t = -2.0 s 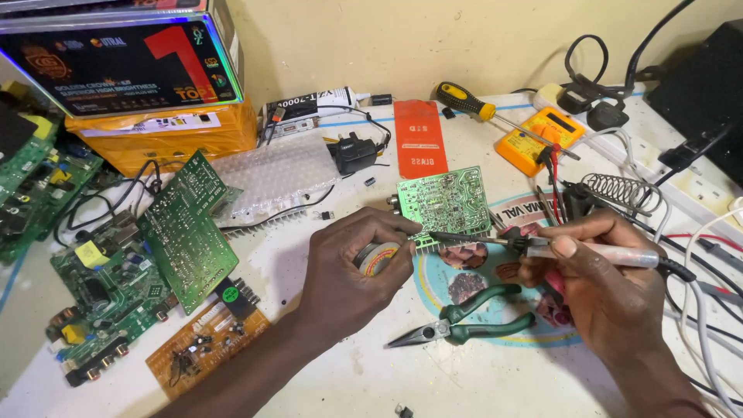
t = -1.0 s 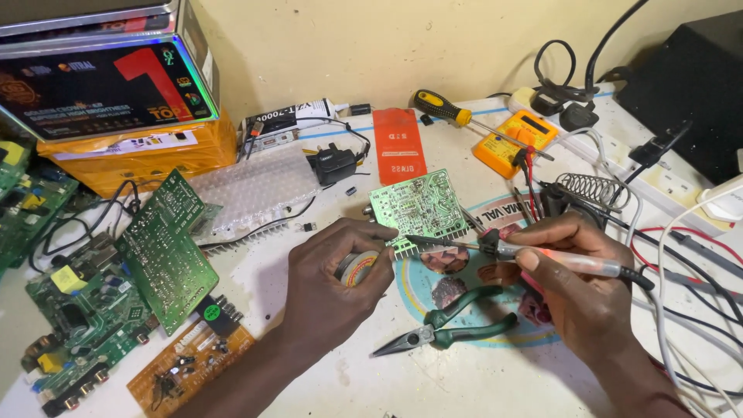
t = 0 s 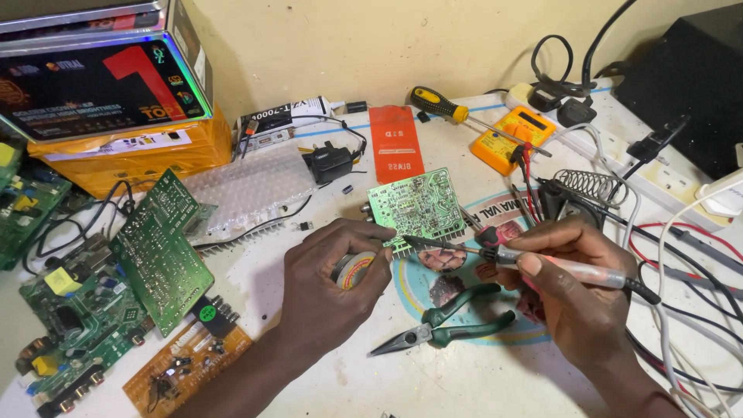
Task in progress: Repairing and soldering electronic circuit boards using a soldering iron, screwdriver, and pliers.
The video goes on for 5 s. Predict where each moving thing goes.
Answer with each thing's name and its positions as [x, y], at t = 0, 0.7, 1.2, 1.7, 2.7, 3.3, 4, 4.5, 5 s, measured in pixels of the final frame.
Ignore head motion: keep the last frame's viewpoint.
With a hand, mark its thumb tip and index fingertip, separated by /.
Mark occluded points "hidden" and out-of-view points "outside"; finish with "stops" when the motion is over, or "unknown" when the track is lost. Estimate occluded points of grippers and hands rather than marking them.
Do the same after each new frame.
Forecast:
soldering iron with translucent handle: [522, 259] [517, 261] [518, 265] [533, 263] [515, 284] [527, 273] [527, 275] [522, 278] [519, 281]
right hand: [529, 259]/[521, 247] [523, 261]/[517, 250] [520, 260]/[517, 257] [539, 256]/[535, 257] [505, 283]/[502, 265] [529, 270]/[524, 256] [527, 270]/[521, 262] [517, 276]/[514, 262] [515, 281]/[507, 262]

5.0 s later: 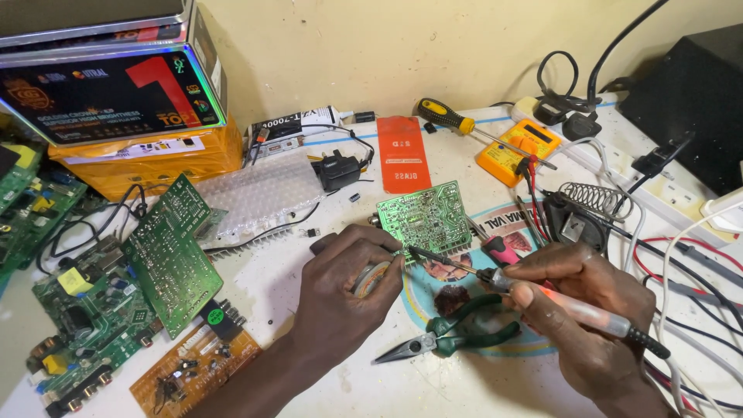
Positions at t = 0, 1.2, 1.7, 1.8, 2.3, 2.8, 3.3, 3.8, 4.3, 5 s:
soldering iron with translucent handle: [526, 289] [531, 280] [537, 279] [536, 278] [532, 285] [533, 281] [530, 282] [529, 283] [525, 288] [533, 235]
right hand: [522, 289]/[514, 271] [524, 279]/[520, 266] [534, 274]/[530, 269] [533, 274]/[530, 269] [525, 284]/[518, 269] [529, 278]/[525, 268] [525, 279]/[523, 266] [525, 279]/[519, 267] [515, 286]/[513, 271] [514, 237]/[507, 209]

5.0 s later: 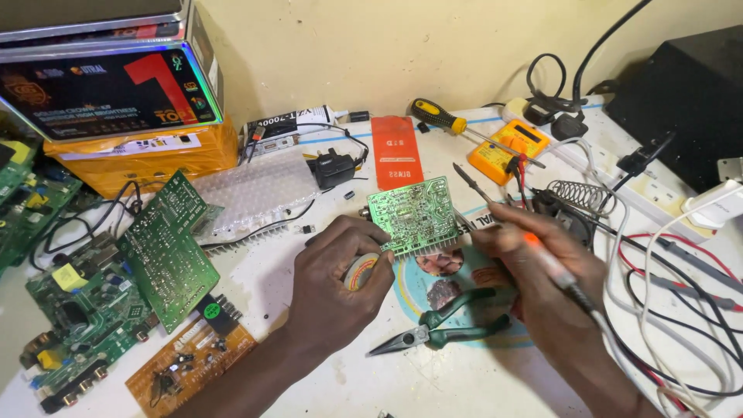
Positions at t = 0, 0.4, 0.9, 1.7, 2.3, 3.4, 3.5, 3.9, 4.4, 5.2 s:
soldering iron with translucent handle: [522, 232] [504, 214] [528, 196] [589, 257] [571, 259] [574, 258] [574, 258] [571, 264] [589, 284] [573, 291]
solder wire spool with yellow label: [361, 272] [342, 263] [299, 230] hidden hidden hidden hidden hidden hidden hidden
small green circuit board with heatsink: [413, 216] [428, 221] [432, 221] [379, 161] [385, 167] [387, 168] [386, 168] [382, 166] [378, 166] [380, 159]
left hand: [389, 251]/[379, 262] [375, 244]/[373, 248] [410, 229]/[419, 198] [395, 220]/[363, 182] [409, 230]/[374, 197] [410, 230]/[372, 196] [409, 230]/[371, 195] [407, 230]/[371, 193] [387, 227]/[375, 163] [401, 229]/[367, 178]
right hand: [504, 234]/[497, 207] [447, 234]/[470, 190] [459, 234]/[480, 177] [612, 267]/[576, 226] [591, 265]/[566, 232] [599, 271]/[566, 232] [597, 274]/[568, 232] [593, 285]/[571, 241] [621, 291]/[586, 254] [596, 299]/[572, 259]

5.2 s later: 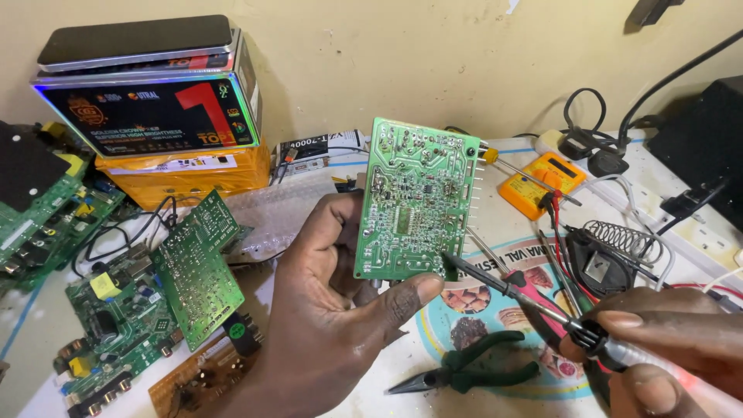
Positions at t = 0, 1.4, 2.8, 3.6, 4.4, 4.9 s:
soldering iron with translucent handle: [615, 351] [631, 344] [642, 340] [636, 359] [641, 357] [648, 350]
small green circuit board with heatsink: [417, 201] [425, 210] stops
left hand: [434, 276]/[401, 218] [440, 285]/[405, 234] [439, 291]/[412, 234] [437, 291]/[409, 230] [441, 292]/[409, 232] [452, 295]/[416, 237]
right hand: [643, 364]/[615, 315] [655, 357]/[627, 306] [648, 368]/[650, 303] [636, 387]/[643, 318] [657, 371]/[644, 312] [698, 354]/[648, 320]

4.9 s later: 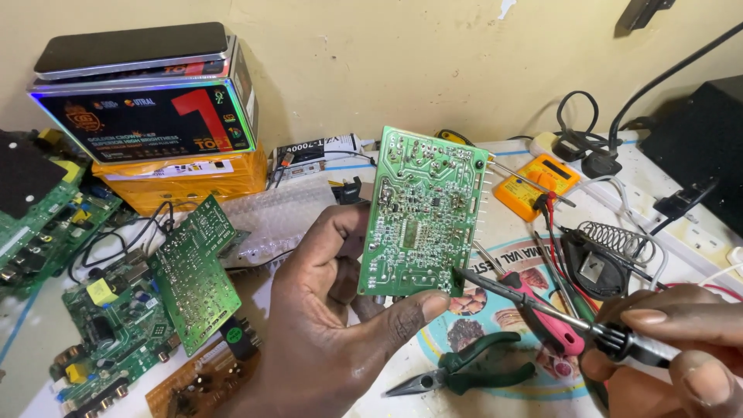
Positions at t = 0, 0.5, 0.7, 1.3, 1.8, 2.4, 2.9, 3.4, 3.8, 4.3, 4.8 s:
soldering iron with translucent handle: [639, 348] [636, 345] [637, 340] [647, 337] [642, 338] [658, 336] [654, 339] [651, 347] [670, 331] [647, 300] [629, 287]
small green circuit board with heatsink: [421, 214] [423, 214] [425, 214] [431, 221] [429, 229] [428, 229] [429, 230] [430, 231] [428, 235] [423, 284] [413, 282]
left hand: [443, 297]/[408, 240] [443, 294]/[407, 238] [451, 293]/[408, 238] [455, 297]/[406, 247] [455, 301]/[410, 242] [446, 307]/[407, 250] [448, 310]/[407, 255] [444, 312]/[410, 251] [437, 300]/[423, 241] [406, 293]/[394, 279] [336, 272]/[329, 230]
right hand: [687, 351]/[638, 319] [684, 350]/[633, 309] [686, 347]/[628, 303] [694, 330]/[642, 309] [687, 336]/[634, 311] [708, 335]/[653, 300] [702, 339]/[651, 306] [703, 357]/[649, 314] [710, 321]/[663, 297] [689, 300]/[632, 269] [674, 282]/[633, 279]

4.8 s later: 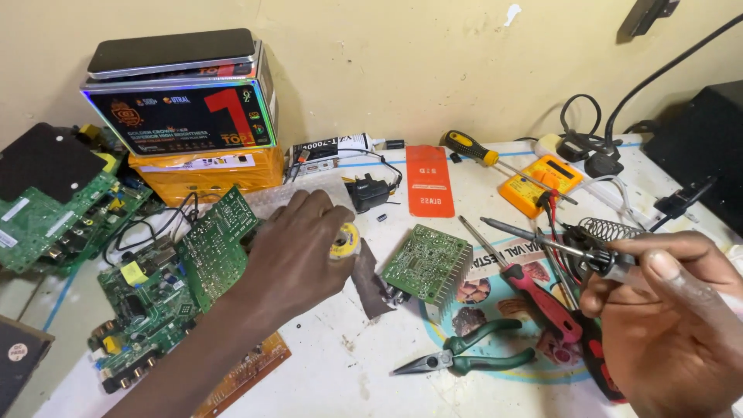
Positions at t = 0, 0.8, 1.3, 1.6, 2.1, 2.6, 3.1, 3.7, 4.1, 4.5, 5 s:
soldering iron with translucent handle: [625, 268] [535, 292] [567, 249] [562, 273] [548, 275] [544, 275] [545, 275] [550, 277] stops
solder wire spool with yellow label: [342, 240] [416, 303] [386, 282] [395, 291] [397, 293] [394, 290] [397, 293] [391, 280] [395, 285] [399, 290] [393, 283]
left hand: [352, 258]/[346, 219] [460, 321]/[455, 311] [402, 290]/[410, 297] [405, 294]/[409, 299] [408, 298]/[410, 301] [404, 294]/[408, 303] [405, 295]/[410, 304] [403, 283]/[408, 285] [405, 290]/[411, 293] [407, 295]/[411, 295] [403, 288]/[410, 286]
right hand: [665, 262]/[629, 262] [489, 311]/[512, 270] [563, 258]/[557, 231] [566, 262]/[548, 264] [544, 264]/[538, 275] [538, 264]/[531, 272] [538, 266]/[530, 274] [546, 266]/[534, 269] [547, 265]/[539, 271] [543, 264]/[531, 269] [551, 262]/[544, 268]

